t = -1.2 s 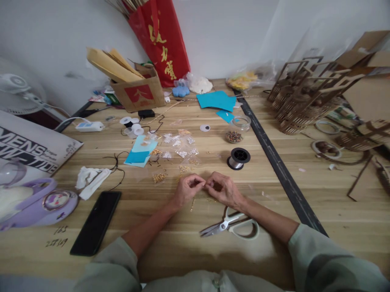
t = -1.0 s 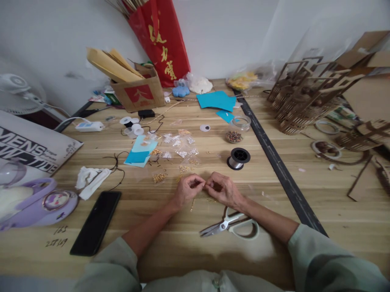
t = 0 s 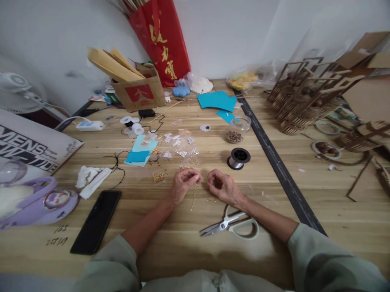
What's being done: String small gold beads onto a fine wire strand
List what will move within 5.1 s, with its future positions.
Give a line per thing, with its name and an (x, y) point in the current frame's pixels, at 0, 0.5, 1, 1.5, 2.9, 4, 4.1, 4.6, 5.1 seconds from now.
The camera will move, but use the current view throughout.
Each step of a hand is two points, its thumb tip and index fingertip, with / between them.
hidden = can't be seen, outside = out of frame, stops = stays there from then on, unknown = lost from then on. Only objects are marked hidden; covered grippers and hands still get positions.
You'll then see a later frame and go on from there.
left hand: (200, 176)/(200, 178) (197, 172)/(197, 173) (196, 171)/(196, 171) (197, 171)/(197, 172) (204, 175)/(207, 172) (197, 183)/(201, 184) (197, 183)/(201, 184) (198, 183)/(200, 183) (198, 181)/(199, 182)
right hand: (208, 185)/(209, 183) (207, 182)/(207, 181) (210, 175)/(208, 181) (211, 179)/(207, 176) (221, 169)/(222, 172) (226, 171)/(227, 173) (226, 170)/(227, 173) (229, 170)/(228, 172) (229, 169)/(229, 170)

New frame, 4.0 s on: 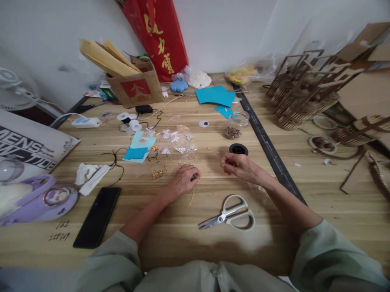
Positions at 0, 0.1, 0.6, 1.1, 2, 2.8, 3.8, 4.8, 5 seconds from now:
left hand: (196, 179)/(199, 180) (196, 179)/(200, 179) (196, 178)/(198, 179) (196, 177)/(197, 177) (203, 181)/(200, 179) (205, 182)/(203, 182) (206, 184)/(205, 184) (204, 183)/(202, 181) (203, 179)/(203, 176)
right hand: (223, 166)/(225, 169) (224, 166)/(225, 168) (226, 165)/(226, 167) (226, 164)/(227, 166) (228, 161)/(229, 162) (212, 177)/(208, 176) (206, 180)/(207, 180) (211, 170)/(212, 170) (210, 173)/(210, 172)

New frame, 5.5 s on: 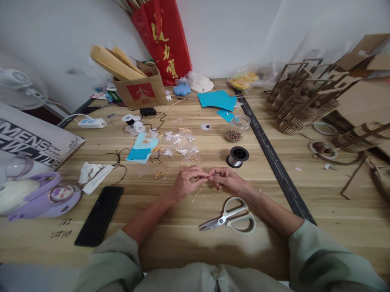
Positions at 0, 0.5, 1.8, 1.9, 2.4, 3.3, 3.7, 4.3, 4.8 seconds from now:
left hand: (208, 181)/(210, 178) (208, 180)/(210, 179) (206, 177)/(205, 178) (205, 176)/(203, 176) (203, 175)/(202, 174) (206, 177)/(204, 177) (205, 176)/(203, 175) stops
right hand: (209, 179)/(210, 181) (208, 180)/(210, 182) (212, 178)/(209, 176) (214, 175)/(211, 172) (224, 167)/(223, 157) (224, 163)/(223, 163) (223, 166)/(221, 166) (221, 169)/(218, 170) (222, 168)/(219, 169)

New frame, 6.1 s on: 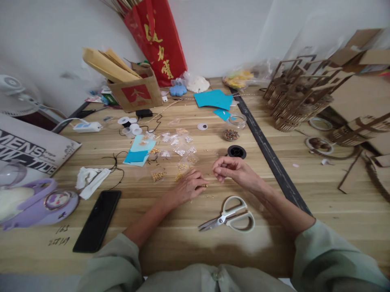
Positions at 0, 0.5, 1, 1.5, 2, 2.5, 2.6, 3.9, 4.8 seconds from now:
fine wire strand with gold beads: (204, 186) (198, 188) (195, 185) (195, 185) (195, 184) (194, 183) (194, 183) (198, 184) (197, 183)
left hand: (206, 189)/(210, 186) (206, 182)/(203, 181) (200, 177)/(201, 174) (199, 175)/(200, 172) (199, 174)/(198, 172) (197, 173)/(196, 171) (198, 173)/(196, 171) (207, 180)/(202, 176) (202, 177)/(202, 173)
right hand: (216, 171)/(214, 172) (216, 168)/(215, 169) (221, 159)/(220, 162) (231, 151)/(228, 154) (231, 150)/(229, 153) (234, 149)/(232, 151) (234, 149)/(232, 149) (206, 179)/(207, 181) (208, 177)/(210, 177)

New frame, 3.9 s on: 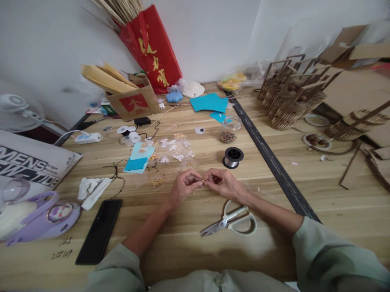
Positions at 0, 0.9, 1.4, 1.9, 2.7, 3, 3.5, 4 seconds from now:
right hand: (204, 183)/(206, 184) (206, 181)/(208, 181) (206, 178)/(209, 178) (205, 182)/(208, 181) (206, 184)/(209, 187) (206, 184)/(208, 187) (208, 178)/(209, 180) (211, 174)/(213, 178)

